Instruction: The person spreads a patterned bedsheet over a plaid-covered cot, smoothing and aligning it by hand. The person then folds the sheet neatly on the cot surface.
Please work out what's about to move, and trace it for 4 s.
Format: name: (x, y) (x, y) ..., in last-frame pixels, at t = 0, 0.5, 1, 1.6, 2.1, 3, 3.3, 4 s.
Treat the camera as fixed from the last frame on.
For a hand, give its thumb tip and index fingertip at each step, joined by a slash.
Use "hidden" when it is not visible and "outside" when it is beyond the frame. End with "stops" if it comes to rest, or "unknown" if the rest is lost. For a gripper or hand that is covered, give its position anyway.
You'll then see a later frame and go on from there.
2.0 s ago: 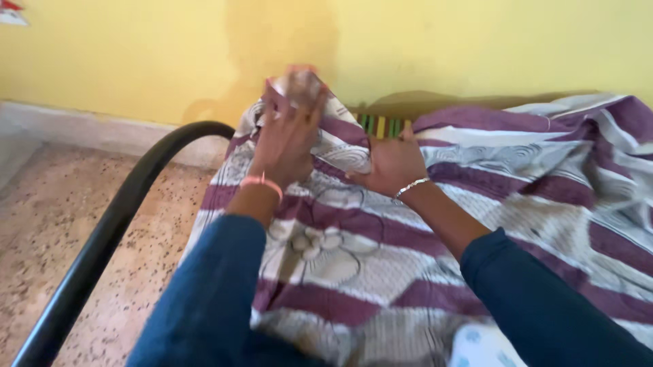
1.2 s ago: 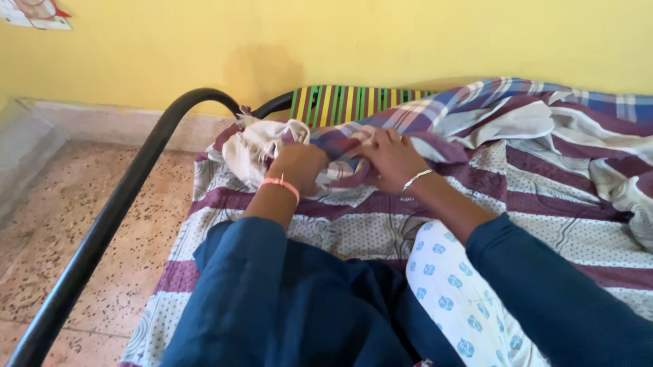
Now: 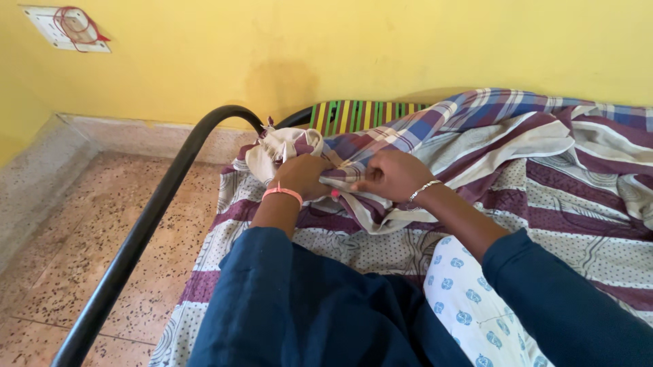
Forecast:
purple and white floral striped bedsheet: (408, 214) (439, 198) (401, 219) (398, 224) (387, 224) (390, 204) (398, 174) (408, 187)
left hand: (334, 196)/(333, 171) (334, 180)/(336, 160) (317, 198)/(324, 161) (341, 161)/(331, 153) (328, 109)/(311, 105) (302, 90)/(296, 92) (300, 85)/(294, 86) (336, 129)/(332, 93)
right hand: (354, 190)/(378, 184) (350, 198)/(369, 172) (380, 138)/(371, 134) (377, 113)/(387, 105) (344, 168)/(355, 145) (415, 150)/(422, 119) (474, 63)/(475, 41) (438, 126)/(458, 99)

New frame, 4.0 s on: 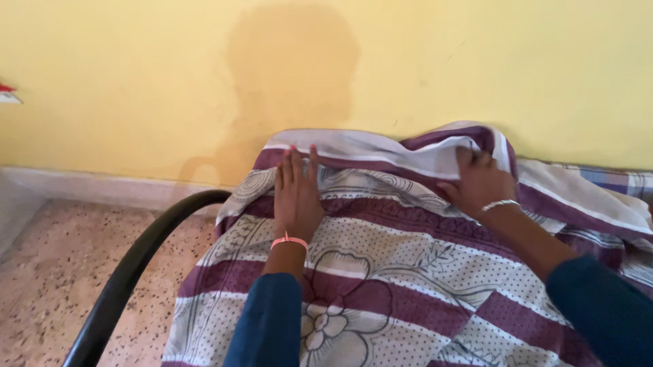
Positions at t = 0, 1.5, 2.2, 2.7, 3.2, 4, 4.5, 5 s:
purple and white floral striped bedsheet: (408, 265) (438, 250) (421, 250) (420, 268) (434, 281) (400, 267) (388, 256) (385, 254)
left hand: (316, 192)/(309, 150) (421, 154)/(392, 141) (397, 103)/(388, 74) (389, 171)/(374, 151) (382, 201)/(378, 173) (287, 131)/(275, 136) (276, 89)/(269, 84) (280, 157)/(270, 137)
right hand: (438, 185)/(459, 150) (548, 79)/(535, 70) (464, 211)/(469, 195) (481, 217)/(485, 196) (398, 213)/(402, 164) (391, 216)/(391, 174) (393, 214)/(396, 197) (390, 183)/(393, 154)

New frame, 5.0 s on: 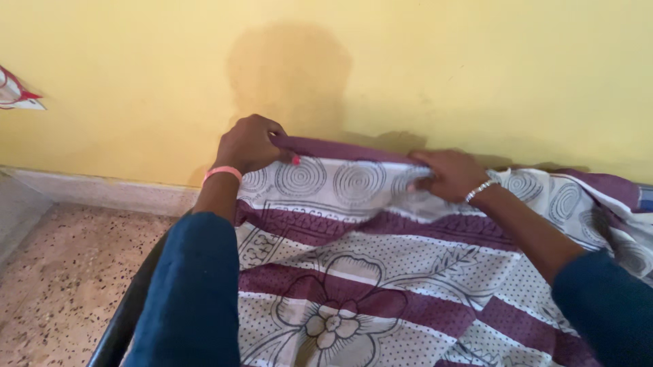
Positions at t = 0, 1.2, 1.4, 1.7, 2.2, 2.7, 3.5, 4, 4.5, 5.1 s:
purple and white floral striped bedsheet: (403, 265) (386, 249) (380, 252) (384, 253) (385, 255) (385, 252) (398, 257) (397, 252) (397, 279) (376, 270)
left hand: (294, 164)/(282, 143) (267, 133)/(265, 155) (284, 140)/(284, 155) (280, 131)/(288, 149) (289, 131)/(288, 133) (282, 130)/(269, 137) (328, 172)/(300, 141) (326, 171)/(301, 140) (271, 225)/(233, 206) (157, 223)/(149, 231)
right hand: (407, 191)/(410, 160) (371, 174)/(374, 148) (359, 168)/(369, 148) (350, 165)/(363, 155) (357, 182)/(376, 180) (347, 177)/(344, 137) (362, 207)/(359, 171) (428, 171)/(439, 140) (365, 231)/(375, 195) (283, 238)/(273, 230)

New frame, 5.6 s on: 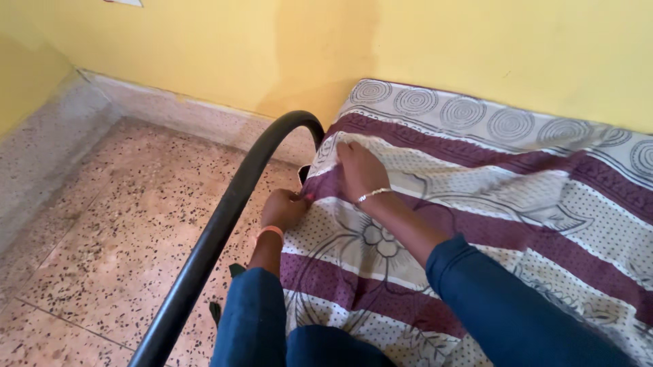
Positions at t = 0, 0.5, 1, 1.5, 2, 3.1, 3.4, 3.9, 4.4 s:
purple and white floral striped bedsheet: (449, 224) (468, 244) (471, 267) (465, 277) (462, 268) (387, 288) (380, 292) (393, 303) outside
left hand: (307, 195)/(294, 199) (312, 203)/(291, 201) (320, 239)/(293, 226) (321, 242)/(297, 247) (325, 243)/(300, 250) (322, 250)/(298, 261) (322, 249)/(297, 263) (321, 248)/(292, 256) outside
right hand: (347, 168)/(342, 156) (338, 226)/(330, 188) (342, 244)/(335, 202) (339, 241)/(338, 202) (341, 243)/(341, 201) (344, 239)/(327, 215) (348, 240)/(329, 217) (350, 236)/(327, 212) (367, 316)/(347, 269)

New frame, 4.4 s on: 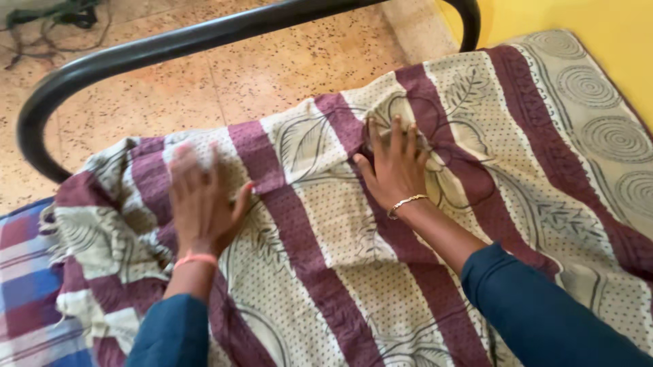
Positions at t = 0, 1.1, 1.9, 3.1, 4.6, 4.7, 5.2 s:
purple and white floral striped bedsheet: (362, 224) (321, 273) (266, 285) (278, 237) (300, 262) (302, 263) (282, 285)
left hand: (250, 182)/(208, 144) (196, 220)/(120, 195) outside (234, 174)/(214, 134) (229, 211)/(200, 166) (229, 212)/(202, 167) (239, 207)/(216, 162)
right hand: (357, 157)/(373, 118) (272, 244)/(268, 180) (151, 192)/(139, 175) (279, 188)/(287, 147) (334, 243)/(323, 205) (334, 245)/(323, 206) (327, 261)/(330, 219)

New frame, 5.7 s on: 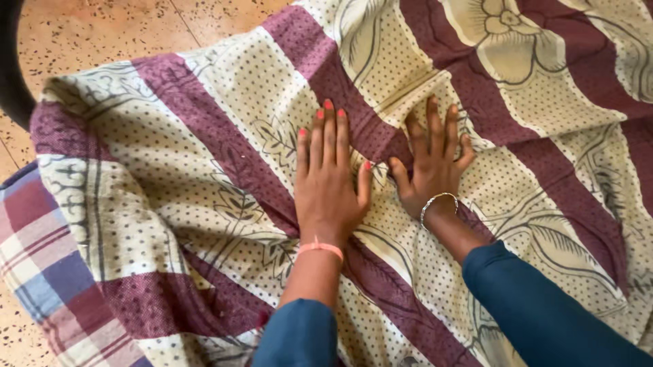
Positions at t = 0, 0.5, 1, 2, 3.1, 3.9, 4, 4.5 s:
purple and white floral striped bedsheet: (367, 189) (373, 215) (384, 224) (376, 238) (368, 239) (402, 243) (402, 243) (395, 251)
left hand: (364, 158)/(332, 107) (363, 164)/(340, 112) (365, 166)/(343, 116) (362, 168)/(338, 119) (362, 155)/(332, 104) (396, 217)/(396, 169) (393, 217)/(392, 169) (396, 220)/(395, 178)
right hand: (388, 157)/(409, 110) (392, 162)/(412, 117) (395, 163)/(416, 120) (395, 163)/(415, 123) (396, 176)/(414, 138) (401, 225)/(411, 183) (400, 225)/(412, 183) (405, 237)/(422, 202)

